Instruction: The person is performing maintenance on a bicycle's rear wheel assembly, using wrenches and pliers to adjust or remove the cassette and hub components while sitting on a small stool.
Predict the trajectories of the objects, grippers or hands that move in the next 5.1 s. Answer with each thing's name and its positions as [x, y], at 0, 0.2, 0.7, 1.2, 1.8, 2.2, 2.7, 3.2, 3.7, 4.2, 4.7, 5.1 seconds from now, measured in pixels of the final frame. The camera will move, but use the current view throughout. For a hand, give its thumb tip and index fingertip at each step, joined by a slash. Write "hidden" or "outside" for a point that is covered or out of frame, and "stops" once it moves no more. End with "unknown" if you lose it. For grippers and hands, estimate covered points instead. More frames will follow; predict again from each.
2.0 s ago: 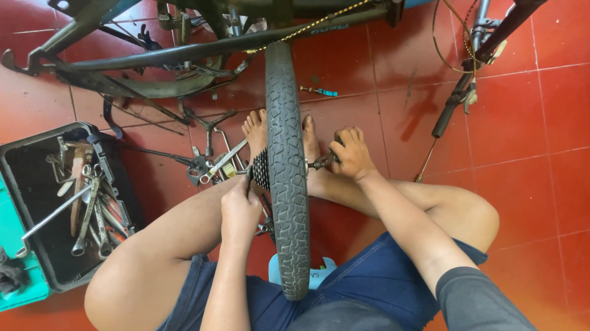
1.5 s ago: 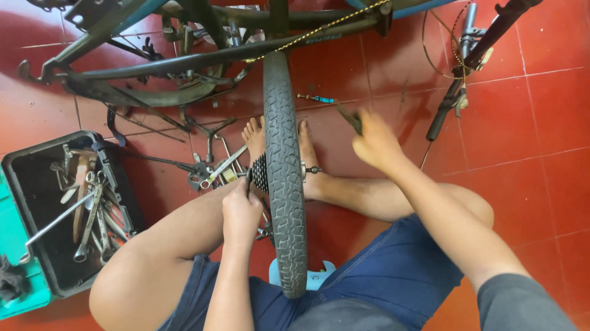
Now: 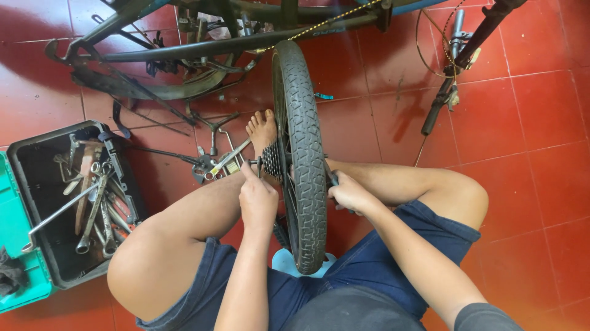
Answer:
dark-handled pliers: [336, 185] [335, 185] [333, 181] [333, 181] [335, 178] [337, 180] [334, 178] [331, 168] [332, 159] [337, 151] [344, 119] [359, 153]
right hand: [327, 198]/[335, 175] [327, 197]/[334, 176] [324, 198]/[328, 178] [324, 194]/[323, 189] [326, 194]/[329, 193] [333, 189]/[335, 194] [316, 187]/[325, 186] [322, 172]/[322, 162] [324, 157]/[327, 155] [337, 150]/[335, 144] [348, 133]/[341, 115] [368, 161]/[357, 150]

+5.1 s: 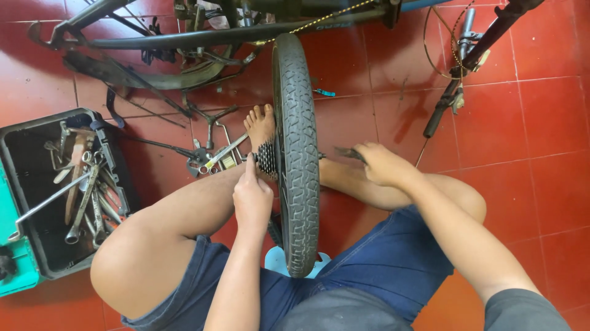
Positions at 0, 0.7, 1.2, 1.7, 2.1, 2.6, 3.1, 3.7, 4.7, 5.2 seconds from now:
dark-handled pliers: [357, 155] [350, 143] [350, 143] [353, 148] [353, 149] [354, 158] [336, 159] [331, 162] [329, 158] [341, 180]
steel ring wrench: [254, 170] [254, 171] [255, 172] [254, 171] [254, 172] [249, 176] [242, 177] [241, 171] [237, 170] [236, 170]
left hand: [255, 181]/[249, 155] [254, 181]/[249, 155] [254, 181]/[249, 156] [254, 180]/[249, 156] [253, 181]/[248, 155] [251, 182]/[244, 159] [255, 170]/[258, 174] [253, 158]/[251, 166] [249, 159]/[248, 162] [251, 161]/[247, 162]
right hand: [366, 165]/[355, 152] [359, 162]/[346, 146] [355, 155]/[346, 145] [346, 146]/[350, 154] [357, 155]/[350, 152] [348, 170]/[347, 161] [320, 150]/[324, 160] [314, 151]/[319, 162] [311, 155]/[316, 163] [338, 187]/[338, 177]

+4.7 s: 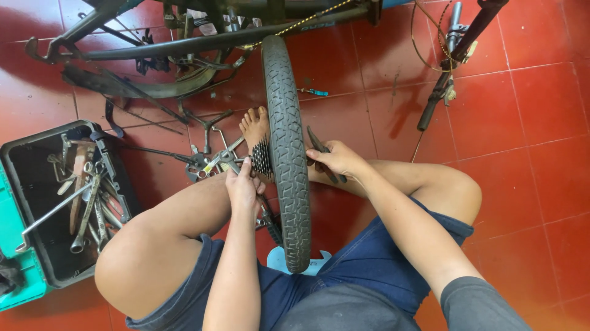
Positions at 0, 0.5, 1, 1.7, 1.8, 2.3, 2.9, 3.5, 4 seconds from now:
dark-handled pliers: [324, 154] [338, 176] [326, 175] [326, 175] [325, 175] [326, 175] [327, 176] [325, 174] [323, 173]
steel ring wrench: [236, 171] [235, 170] [235, 169] [234, 173] [232, 179] [250, 177] [248, 172] [247, 167] [247, 158]
left hand: [247, 159]/[246, 163] [249, 161]/[246, 163] [250, 159]/[247, 162] [249, 163]/[241, 165] [240, 169]/[241, 173] [251, 178]/[250, 176] [250, 176]/[253, 179] [248, 172]/[251, 176] [256, 162]/[248, 168]
right hand: [307, 152]/[313, 160] [335, 183]/[336, 173] [324, 185]/[324, 175] [323, 187]/[321, 185] stops

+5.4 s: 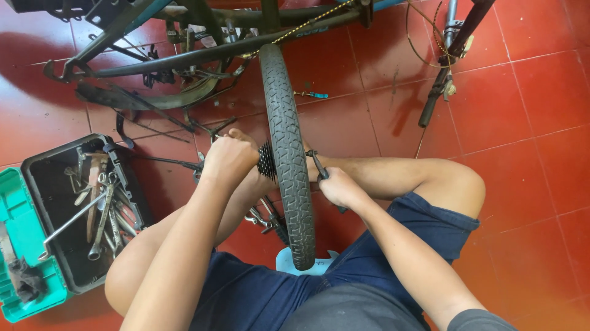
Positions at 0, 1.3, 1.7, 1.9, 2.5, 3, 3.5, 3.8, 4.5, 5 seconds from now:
steel ring wrench: hidden [256, 146] [254, 154] [253, 159] [255, 179] [253, 187] [250, 165] [244, 142] [257, 165] [259, 194]
left hand: [234, 147]/[236, 140] [258, 126]/[259, 126] [257, 136]/[259, 131] [266, 145]/[263, 136] [266, 175]/[263, 170] [262, 218]/[249, 198] [255, 162]/[252, 155] [244, 123]/[242, 120] [256, 159]/[214, 152] [272, 211]/[260, 200]

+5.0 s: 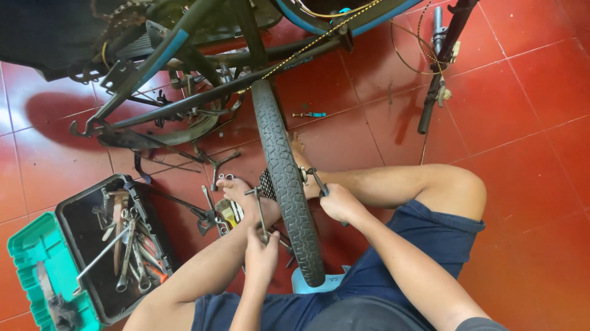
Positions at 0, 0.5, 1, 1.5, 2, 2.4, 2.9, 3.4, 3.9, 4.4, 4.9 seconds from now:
bicycle rear wheel with cassette: [289, 181] [290, 182] [290, 183] [291, 182] [292, 182] [298, 180] [301, 180] [297, 181] stops
steel ring wrench: [262, 217] [250, 172] [258, 190] [262, 211] [246, 188] [248, 169] [268, 197] [263, 215] [244, 171] [258, 196] [252, 213]
left hand: [275, 232]/[264, 223] [253, 145]/[252, 142] [261, 175]/[260, 182] [272, 219]/[271, 224] [259, 183]/[258, 192] [244, 155]/[245, 156] [271, 188]/[278, 190] [276, 227]/[257, 214] [244, 164]/[242, 165] [264, 187]/[268, 186] [258, 227]/[255, 218]
right hand: [330, 200]/[326, 204] [326, 204]/[324, 208] [326, 204]/[325, 208] [329, 205]/[327, 208] [326, 207]/[323, 210] [308, 206]/[315, 210] [308, 203]/[317, 207] [322, 205]/[321, 208] [324, 205]/[321, 208] [303, 205]/[308, 211] [319, 202]/[320, 206]

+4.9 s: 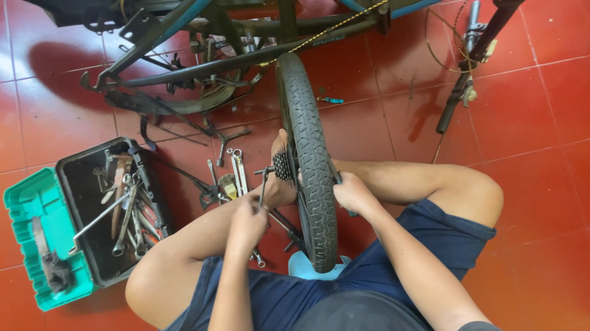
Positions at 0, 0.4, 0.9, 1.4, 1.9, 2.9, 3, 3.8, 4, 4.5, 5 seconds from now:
steel ring wrench: [262, 192] [255, 152] [265, 168] [267, 194] [263, 152] [274, 194] [271, 194] [264, 155] [268, 178] [261, 189] [258, 148]
left hand: [267, 206]/[263, 198] [255, 148]/[258, 144] [270, 158]/[269, 156] [277, 216]/[276, 217] [268, 151]/[269, 143] [277, 203]/[286, 215] [288, 212]/[283, 217] [263, 147]/[265, 145] [275, 178]/[277, 174] [270, 200]/[257, 182] [263, 138]/[260, 139]

